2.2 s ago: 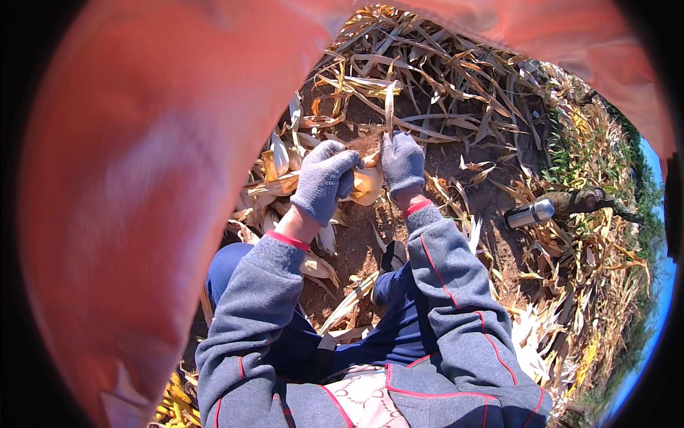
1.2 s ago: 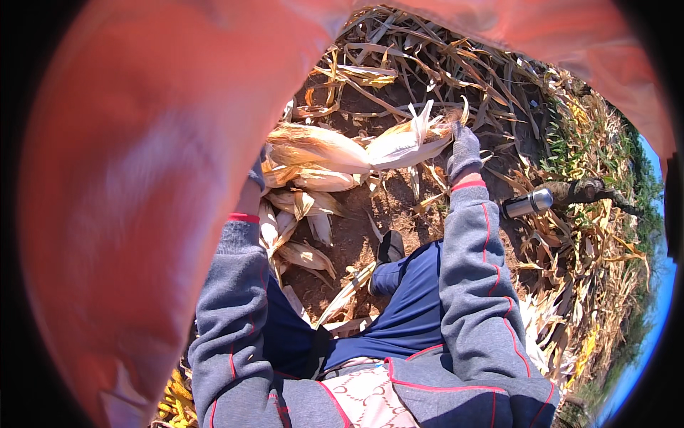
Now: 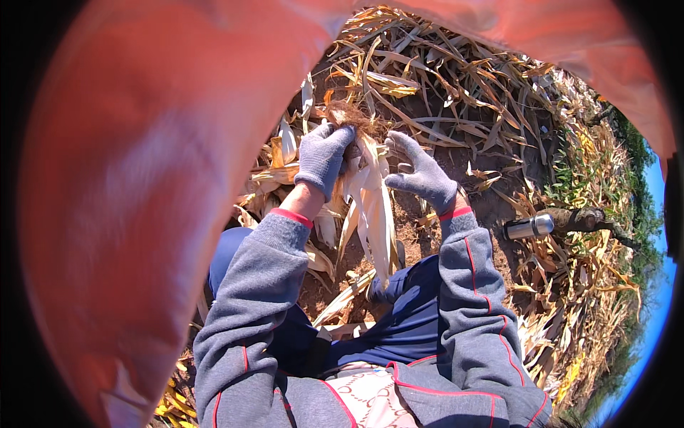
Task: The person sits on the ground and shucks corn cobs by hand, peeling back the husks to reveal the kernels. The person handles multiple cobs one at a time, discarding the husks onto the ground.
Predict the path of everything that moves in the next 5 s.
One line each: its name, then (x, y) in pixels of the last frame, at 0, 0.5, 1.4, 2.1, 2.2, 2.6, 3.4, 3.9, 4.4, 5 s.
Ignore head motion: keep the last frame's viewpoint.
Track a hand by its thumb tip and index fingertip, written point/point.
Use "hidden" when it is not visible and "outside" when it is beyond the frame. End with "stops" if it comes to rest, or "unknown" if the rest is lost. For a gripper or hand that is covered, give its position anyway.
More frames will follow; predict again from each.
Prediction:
yellow corn cob: (357, 166) (357, 158) (358, 147) (388, 135) (387, 136) (376, 141) (355, 160) (358, 148) (338, 133) (379, 138)
pale corn husk: (372, 203) (377, 171) (385, 149) (408, 150) (407, 150) (399, 156) (377, 155) (370, 179) (330, 167) (319, 132)
brown corn silk tuft: (347, 116) (330, 120) (277, 137) hidden hidden hidden hidden hidden hidden hidden
left hand: (352, 127)/(354, 137) (327, 126)/(331, 131) (243, 124)/(240, 125) (183, 386)/(174, 386) (190, 388)/(179, 387) (167, 352)/(149, 342) (347, 136)/(340, 141) (330, 130)/(327, 134) (310, 122)/(309, 125) (294, 112)/(295, 115)
right hand: (386, 178)/(389, 136) (361, 181)/(363, 151) (378, 173)/(381, 148) (399, 160)/(402, 142) (397, 161)/(401, 143) (387, 172)/(389, 144) (365, 185)/(363, 154) (375, 139)/(380, 144) (395, 147)/(404, 126) (383, 140)/(379, 128)

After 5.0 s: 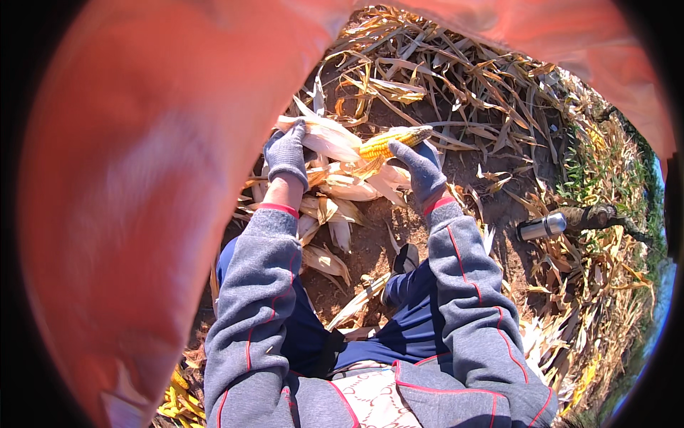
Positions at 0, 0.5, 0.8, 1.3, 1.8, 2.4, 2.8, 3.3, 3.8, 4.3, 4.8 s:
yellow corn cob: (389, 143) (373, 151) (376, 157) (363, 145) (378, 180) (375, 189) (375, 179) (340, 169) hidden hidden hidden
pale corn husk: (331, 139) (392, 136) (406, 135) (380, 124) (372, 153) (374, 163) (373, 152) (535, 265) hidden hidden hidden
unhusked corn ear: hidden hidden hidden hidden hidden hidden hidden (395, 174) (395, 174) (395, 174) (384, 185)
left hand: (307, 121)/(309, 124) (336, 129)/(338, 141) (352, 134)/(359, 147) (354, 138)/(360, 143) (386, 173)/(381, 172) (376, 204)/(373, 178) (371, 184)/(370, 164) (341, 193)/(331, 162) (246, 197)/(237, 177) (185, 296)/(179, 297) (176, 237)/(174, 235)
right hand: (392, 145)/(389, 135) (372, 160)/(385, 135) (381, 160)/(387, 137) (366, 176)/(359, 159) (382, 151)/(399, 145) (398, 147)/(388, 153) (403, 139)/(391, 144) (556, 264)/(566, 268) (501, 211)/(501, 210) (400, 188)/(405, 184) (381, 194)/(389, 191)

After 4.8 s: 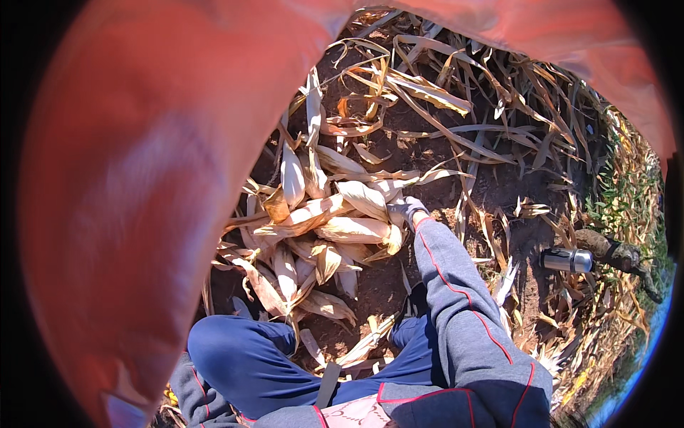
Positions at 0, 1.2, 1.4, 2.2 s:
unhusked corn ear: (394, 208) (327, 289) (331, 313) (345, 348)
left hand: (165, 292)/(163, 288) (319, 219)/(320, 218) (333, 230)/(327, 229) (358, 262)/(353, 261)
right hand: (390, 210)/(400, 202) (355, 256)/(356, 215) (348, 242)/(350, 216) (368, 232)/(364, 223)

